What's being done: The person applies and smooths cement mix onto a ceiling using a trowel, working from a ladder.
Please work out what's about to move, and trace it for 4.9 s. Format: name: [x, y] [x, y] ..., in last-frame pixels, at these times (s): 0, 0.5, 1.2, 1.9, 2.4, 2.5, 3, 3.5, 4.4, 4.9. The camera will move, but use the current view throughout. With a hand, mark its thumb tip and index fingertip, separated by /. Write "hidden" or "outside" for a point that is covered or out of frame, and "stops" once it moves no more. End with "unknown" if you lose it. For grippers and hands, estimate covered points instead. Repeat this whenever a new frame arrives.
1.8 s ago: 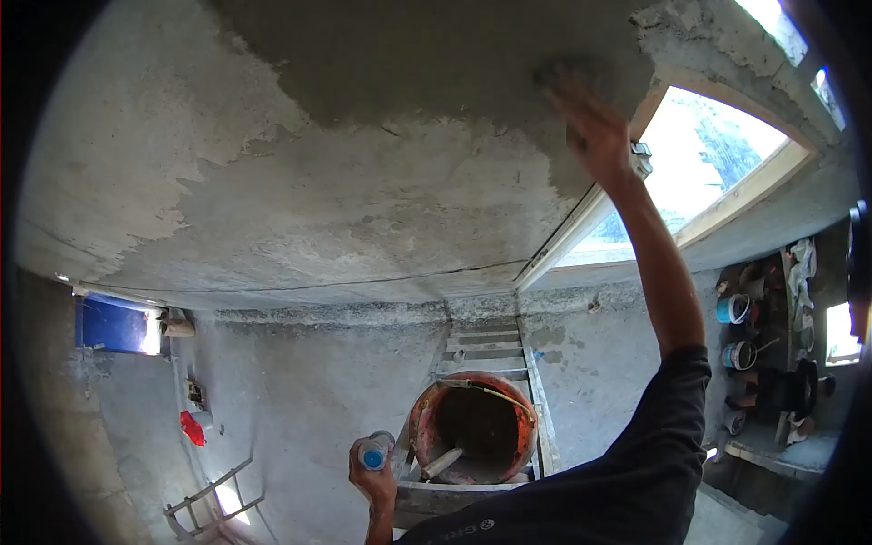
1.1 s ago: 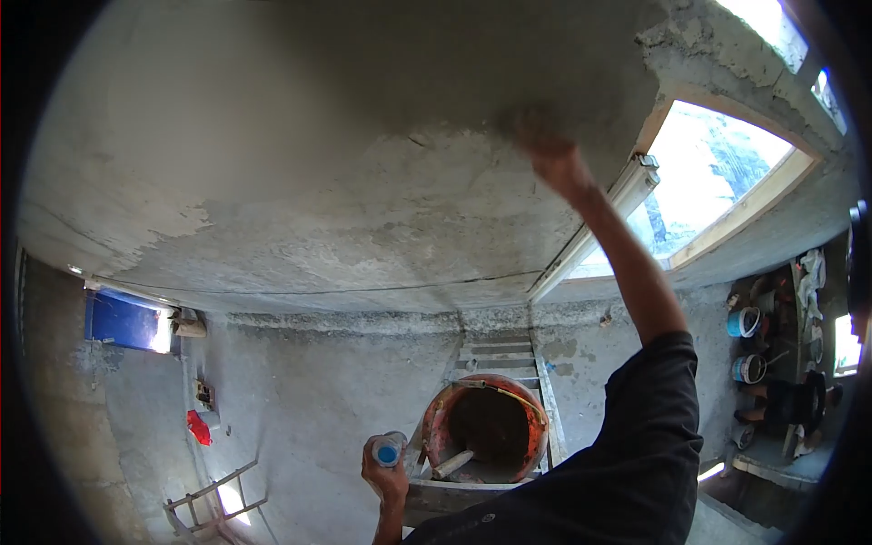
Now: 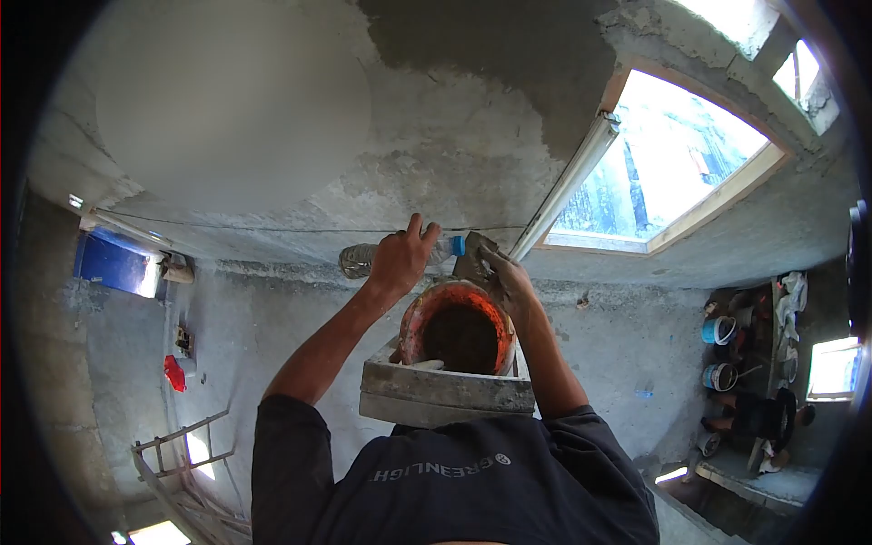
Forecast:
clear plastic water bottle with blue cap: [395, 256] [410, 220] [427, 208] [362, 276] [362, 325] stops
small flat cement-covered smoothing pad: [477, 259] [480, 242] [491, 245] [562, 206] [590, 82] [574, 66] [554, 64] [586, 73] [575, 92] [557, 103]
left hand: [420, 252]/[430, 230] [441, 221]/[452, 211] [459, 211]/[467, 204] [366, 264]/[343, 262] [370, 319]/[347, 315] stops
right hand: [486, 249]/[476, 247] [489, 233]/[482, 231] [497, 233]/[491, 230] [566, 197]/[565, 194] [584, 87]/[593, 71] [571, 79]/[581, 60] [548, 83]/[547, 57] [576, 94]/[577, 67] [564, 104]/[570, 81] [550, 116]/[552, 94]

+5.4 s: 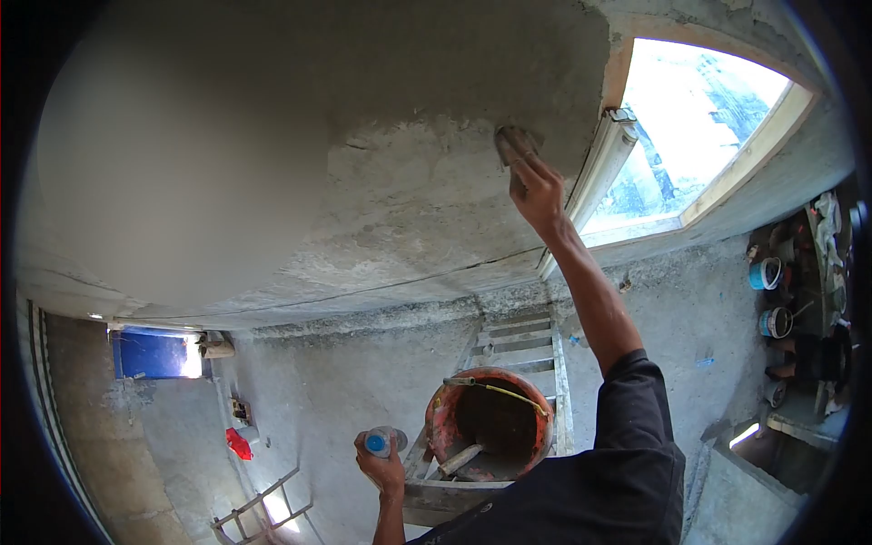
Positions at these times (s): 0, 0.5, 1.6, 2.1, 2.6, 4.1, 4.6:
small flat cement-covered smoothing pad: [516, 144] [533, 127] [534, 99] [584, 312] hidden hidden hidden
left hand: [394, 436]/[366, 433] [394, 436]/[367, 433] [395, 436]/[367, 433] [392, 439]/[371, 430] [397, 424]/[373, 415] [394, 417]/[365, 414] [399, 434]/[377, 427]
right hand: [523, 162]/[503, 134] [529, 154]/[519, 118] [534, 130]/[519, 102] [576, 307]/[577, 315] [525, 326]/[531, 323] [530, 306]/[527, 300] [625, 351]/[622, 344]

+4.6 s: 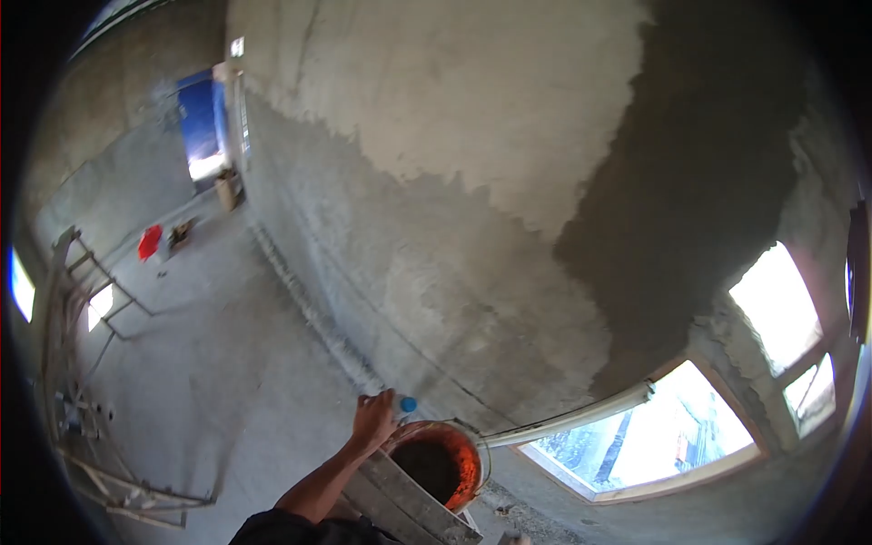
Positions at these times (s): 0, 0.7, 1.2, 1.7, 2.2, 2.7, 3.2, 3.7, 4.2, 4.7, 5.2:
clear plastic water bottle with blue cap: [388, 407] [386, 406] [384, 404] [366, 410] [378, 411] [378, 410] [385, 418] [387, 419] [386, 418] stops

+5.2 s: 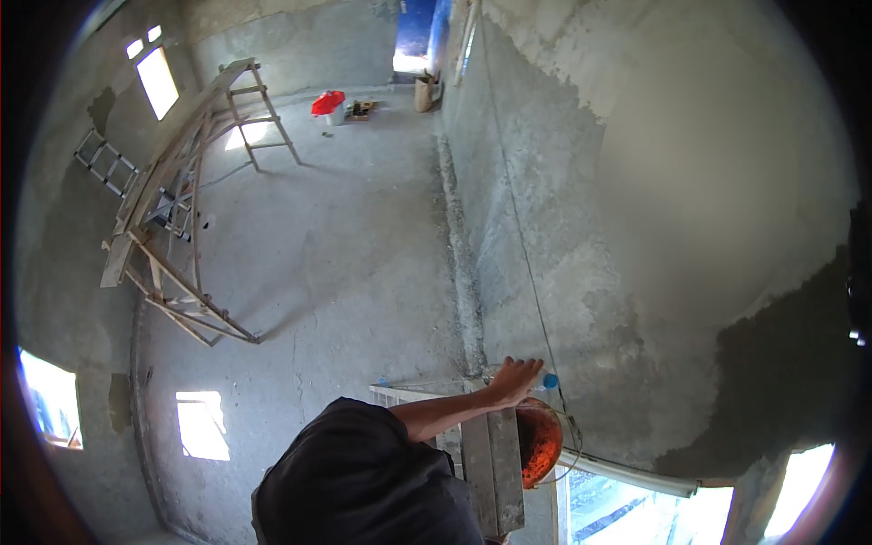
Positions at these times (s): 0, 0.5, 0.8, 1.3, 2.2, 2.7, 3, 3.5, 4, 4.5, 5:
clear plastic water bottle with blue cap: [522, 380] [525, 350] [543, 304] [510, 265] [452, 240] [455, 253] [455, 248] [487, 282] [452, 255] [489, 296] [500, 305]
left hand: [533, 397]/[538, 365] [539, 359]/[535, 336] [560, 290]/[535, 248] [491, 199]/[475, 185] [428, 236]/[435, 230] [448, 244]/[459, 244] [451, 245]/[466, 245] [478, 246]/[450, 227] [446, 253]/[461, 249] [481, 261]/[459, 243] [501, 273]/[482, 250]
right hand: [518, 471]/[521, 473] [507, 504]/[508, 506] [499, 511]/[499, 512] [478, 519]/[477, 520] [477, 523]/[476, 524] [466, 524]/[466, 523] [470, 525]/[469, 525] [464, 525]/[464, 525] [468, 528]/[467, 527] [461, 525]/[461, 524] [461, 525]/[460, 524]

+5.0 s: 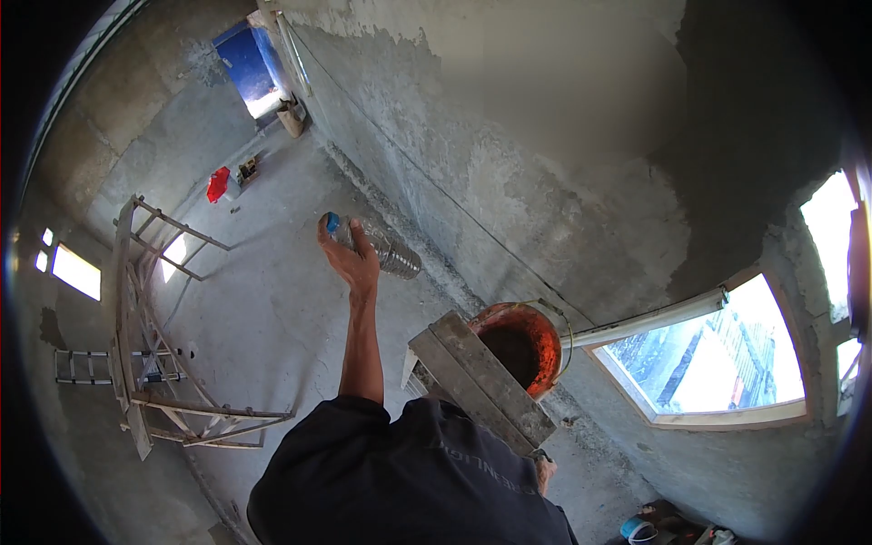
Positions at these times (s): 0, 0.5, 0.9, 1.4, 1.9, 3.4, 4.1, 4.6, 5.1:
clear plastic water bottle with blue cap: [373, 247] [381, 249] [417, 254] [477, 324] [485, 325] [559, 281] [540, 231] [530, 232] [536, 237]
small flat cement-covered smoothing pad: hidden [536, 459] [531, 462] [546, 461] [596, 398] [616, 346] [560, 462] [722, 264] [727, 247]
left hand: [355, 222]/[326, 216] [368, 221]/[337, 212] [418, 234]/[377, 205] [495, 337]/[477, 285] [500, 343]/[490, 307] [561, 304]/[564, 267] [557, 226]/[530, 214] [542, 223]/[517, 213] [548, 226]/[527, 217]
right hand: [536, 456]/[536, 456] [536, 457]/[536, 456] [536, 459]/[537, 460] [553, 457]/[554, 455] [605, 401]/[605, 392] [626, 349]/[622, 339] [572, 453]/[570, 449] [715, 269]/[726, 260] [722, 248]/[731, 238]

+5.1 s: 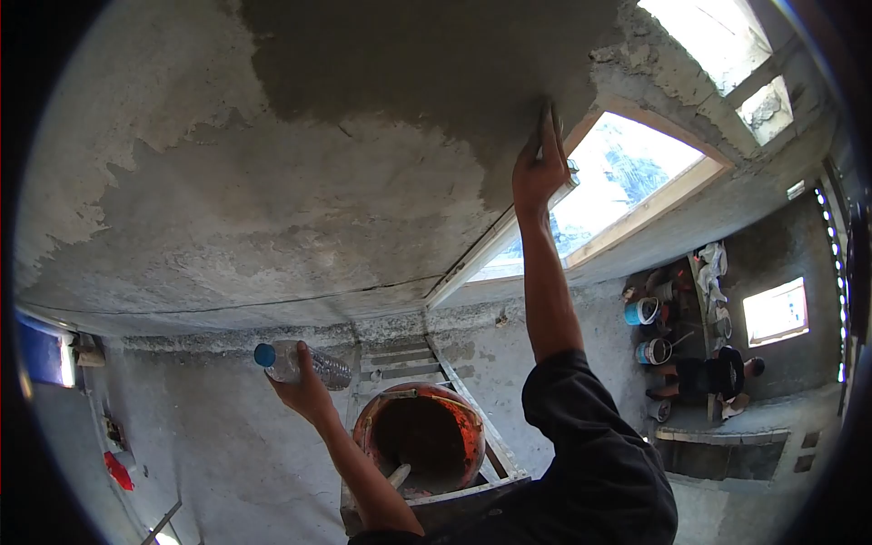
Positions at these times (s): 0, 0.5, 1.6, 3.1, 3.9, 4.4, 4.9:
small flat cement-covered smoothing pad: [544, 129] [514, 130] [509, 139] [524, 159] [474, 143] [464, 154] [522, 146]
left hand: [300, 344]/[273, 350] [306, 342]/[278, 347] [313, 342]/[287, 346] [316, 341]/[289, 344] [320, 341]/[290, 343] unknown
right hand: [537, 136]/[542, 112] [518, 144]/[521, 117] [523, 148]/[520, 122] [525, 173]/[522, 148] [489, 167]/[481, 141] [480, 186]/[466, 159] [516, 181]/[514, 154]

